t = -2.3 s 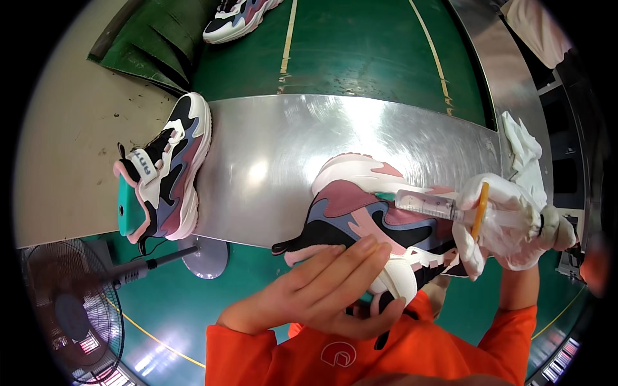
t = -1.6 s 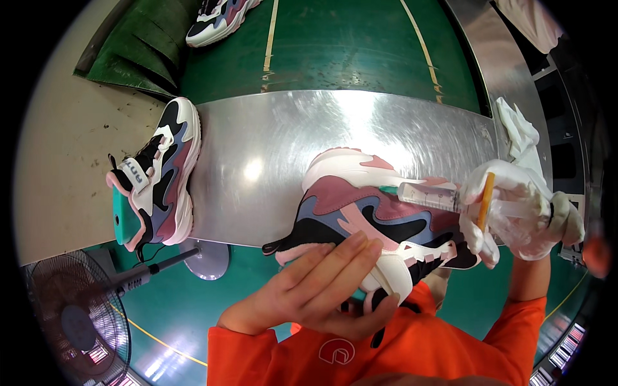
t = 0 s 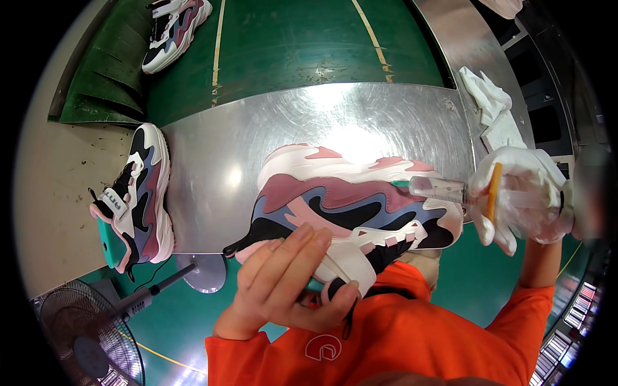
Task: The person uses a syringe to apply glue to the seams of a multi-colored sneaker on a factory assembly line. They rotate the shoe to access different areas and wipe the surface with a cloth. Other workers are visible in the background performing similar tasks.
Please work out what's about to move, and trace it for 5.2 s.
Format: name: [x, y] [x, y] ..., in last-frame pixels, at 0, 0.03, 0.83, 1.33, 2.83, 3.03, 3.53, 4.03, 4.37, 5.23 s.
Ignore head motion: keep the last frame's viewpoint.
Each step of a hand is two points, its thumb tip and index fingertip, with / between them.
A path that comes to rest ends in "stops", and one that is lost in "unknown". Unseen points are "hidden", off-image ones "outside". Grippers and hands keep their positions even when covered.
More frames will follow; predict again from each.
multi-colored sneaker: [348, 207] [346, 207] [354, 207] [358, 202] [386, 213] [388, 212] [387, 211] [397, 184] [391, 165] [388, 148]
glue syringe with green tip: [452, 192] [452, 192] [466, 195] [467, 194] [494, 220] [499, 223] [492, 231] [473, 218] [459, 204] [466, 192]
left hand: [342, 285]/[326, 241] [341, 285]/[326, 241] [333, 274]/[320, 235] [322, 267]/[320, 241] [360, 266]/[367, 271] [362, 267]/[369, 270] [356, 262]/[370, 257] [352, 234]/[362, 188] [359, 212]/[345, 140] [368, 161]/[340, 87]
right hand: [569, 186]/[490, 174] [568, 186]/[491, 173] [554, 196]/[496, 179] [531, 196]/[488, 177] [543, 278]/[501, 229] [544, 284]/[500, 230] [521, 313]/[487, 233] [472, 315]/[479, 229] [453, 304]/[465, 223] [462, 292]/[467, 211]

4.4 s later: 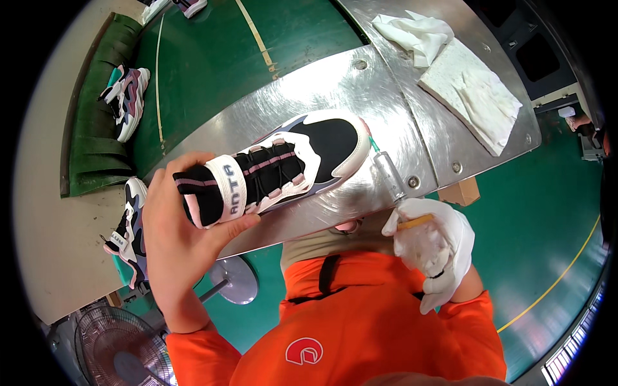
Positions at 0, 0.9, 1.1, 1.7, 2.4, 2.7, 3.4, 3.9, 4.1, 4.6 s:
multi-colored sneaker: [275, 166] [262, 152] [257, 152] [296, 206] [290, 190] [293, 186] [297, 191] [300, 190] [304, 188] [306, 182]
glue syringe with green tip: [394, 183] [394, 166] [400, 163] [472, 126] [464, 111] [458, 164] [437, 186] [451, 184] [468, 134] [450, 124]
left hand: [251, 219]/[208, 165] [224, 178]/[202, 120] [224, 179]/[202, 124] [278, 262]/[262, 262] [262, 248]/[235, 231] [266, 249]/[235, 231] [269, 252]/[236, 232] [272, 250]/[242, 232] [272, 247]/[248, 230] [275, 244]/[254, 225]
right hand: [410, 310]/[401, 208] [417, 297]/[399, 191] [440, 302]/[416, 186] [408, 246]/[466, 137] [412, 201]/[460, 114] [501, 226]/[459, 160] [510, 265]/[455, 191] [520, 251]/[460, 183] [471, 259]/[465, 150] [422, 245]/[449, 139]

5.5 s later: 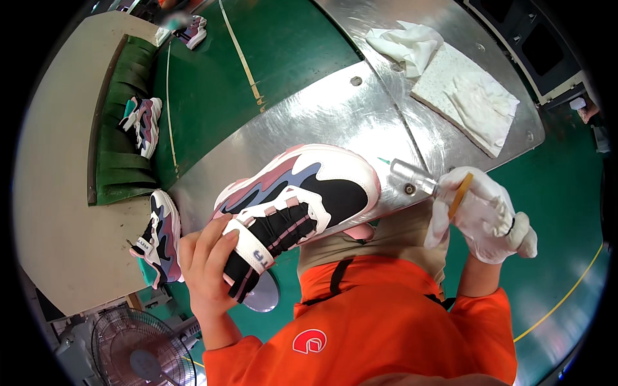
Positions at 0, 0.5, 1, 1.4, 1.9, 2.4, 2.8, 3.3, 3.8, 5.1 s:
multi-colored sneaker: [290, 205] [292, 205] [296, 204] [294, 205] [305, 192] [285, 183] [199, 251] [263, 259] [270, 248] [245, 197]
glue syringe with green tip: [425, 181] [419, 184] [428, 189] [474, 182] [437, 122] [484, 129] [457, 112] [467, 128] [406, 192] [276, 137]
left hand: [260, 259]/[232, 232] [257, 256]/[238, 233] [263, 256]/[240, 231] [267, 262]/[247, 237] [284, 306]/[277, 198] [363, 193]/[376, 158] [201, 237]/[168, 185] [237, 223]/[208, 152] [251, 196]/[228, 116] [173, 163]/[181, 115]
right hand: [539, 257]/[437, 176] [522, 255]/[437, 183] [509, 254]/[451, 186] [511, 224]/[478, 150] [376, 197]/[424, 131] [411, 185]/[464, 134] [427, 191]/[449, 117] [489, 189]/[464, 124] unknown

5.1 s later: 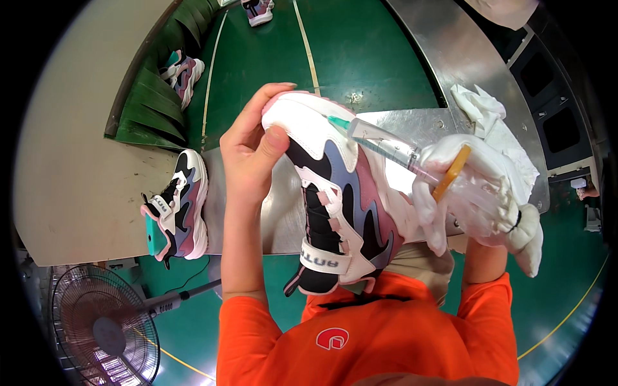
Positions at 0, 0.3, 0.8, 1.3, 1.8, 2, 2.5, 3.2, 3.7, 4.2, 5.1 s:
multi-colored sneaker: [343, 193] [328, 189] [330, 187] [328, 191] [333, 195] [334, 194] [336, 192] [335, 189] [326, 180] [305, 186] [305, 209]
glue syringe with green tip: [401, 152] [378, 154] [390, 171] [400, 191] [419, 216] [425, 221] [432, 225] [440, 215] [441, 205] [440, 201] [426, 204]
left hand: [286, 131]/[286, 86] [262, 126]/[270, 96] [261, 120]/[273, 98] [259, 116]/[273, 99] [259, 115]/[275, 98] [260, 114]/[276, 98] [260, 112]/[276, 100] [259, 114]/[278, 124] [279, 171]/[277, 145] [255, 183]/[258, 150] [266, 258]/[270, 247]
right hand: [480, 187]/[438, 169] [452, 187]/[411, 170] [465, 204]/[417, 179] [477, 219]/[430, 195] [494, 246]/[450, 213] [499, 254]/[457, 218] [503, 264]/[462, 223] [499, 261]/[456, 219] [492, 245]/[447, 213] [493, 255]/[446, 212] [477, 288]/[435, 223]

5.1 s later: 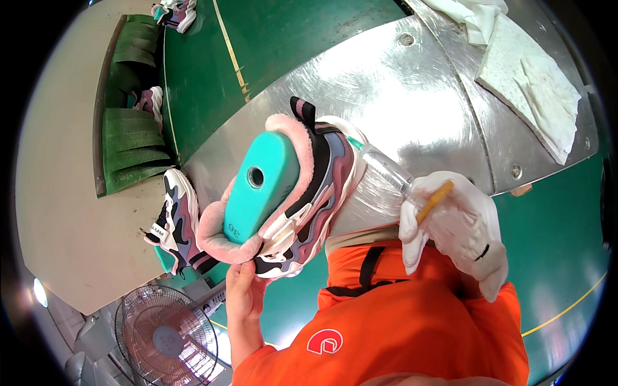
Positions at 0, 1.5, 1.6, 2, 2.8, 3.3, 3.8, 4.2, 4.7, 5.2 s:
multi-colored sneaker: [285, 193] [335, 196] [335, 195] [331, 194] [317, 195] [268, 171] [260, 164] [265, 164] [264, 168] [264, 163]
glue syringe with green tip: [398, 177] [378, 207] [376, 205] [382, 210] outside [480, 60] [329, 64] [324, 72] [322, 142] [273, 216]
left hand: [247, 258]/[261, 240] [348, 301]/[356, 267] [348, 301]/[356, 267] [333, 301]/[354, 270] [314, 295]/[340, 273] [206, 213]/[226, 205] [205, 201]/[225, 201] stops
right hand: [485, 306]/[414, 207] [418, 310]/[396, 199] [420, 313]/[397, 199] [434, 318]/[414, 190] [340, 112]/[291, 46] [392, 143]/[448, 67] [279, 184]/[313, 94] [290, 180]/[315, 93] [321, 231]/[286, 186] [299, 227]/[272, 238]

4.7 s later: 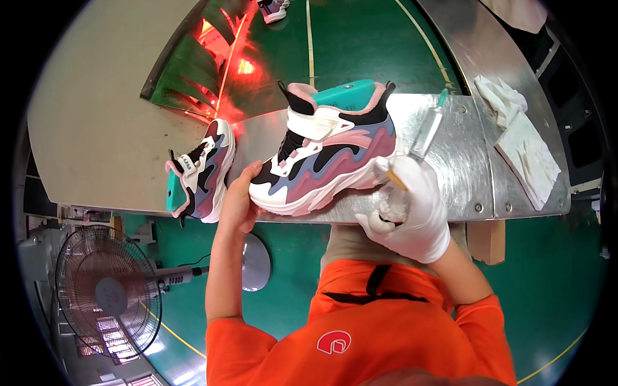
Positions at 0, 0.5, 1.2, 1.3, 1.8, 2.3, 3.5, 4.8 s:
multi-colored sneaker: [326, 154] [327, 150] [339, 175] [339, 175] [329, 156] [364, 169] stops
glue syringe with green tip: [422, 140] [354, 181] [476, 140] [473, 137] [475, 141] [501, 179] [455, 195] [488, 153]
left hand: [256, 162]/[272, 169] [257, 159]/[271, 165] [287, 186]/[276, 131] [318, 206]/[300, 132] [295, 168]/[263, 122] [356, 174]/[321, 127] [365, 177]/[330, 128] [369, 173]/[332, 120]
right hand: [377, 212]/[395, 155] [366, 200]/[350, 196] [423, 194]/[462, 144] [422, 194]/[462, 142] [429, 201]/[470, 146] [493, 225]/[501, 180] [473, 290]/[453, 213] [429, 229]/[480, 166]

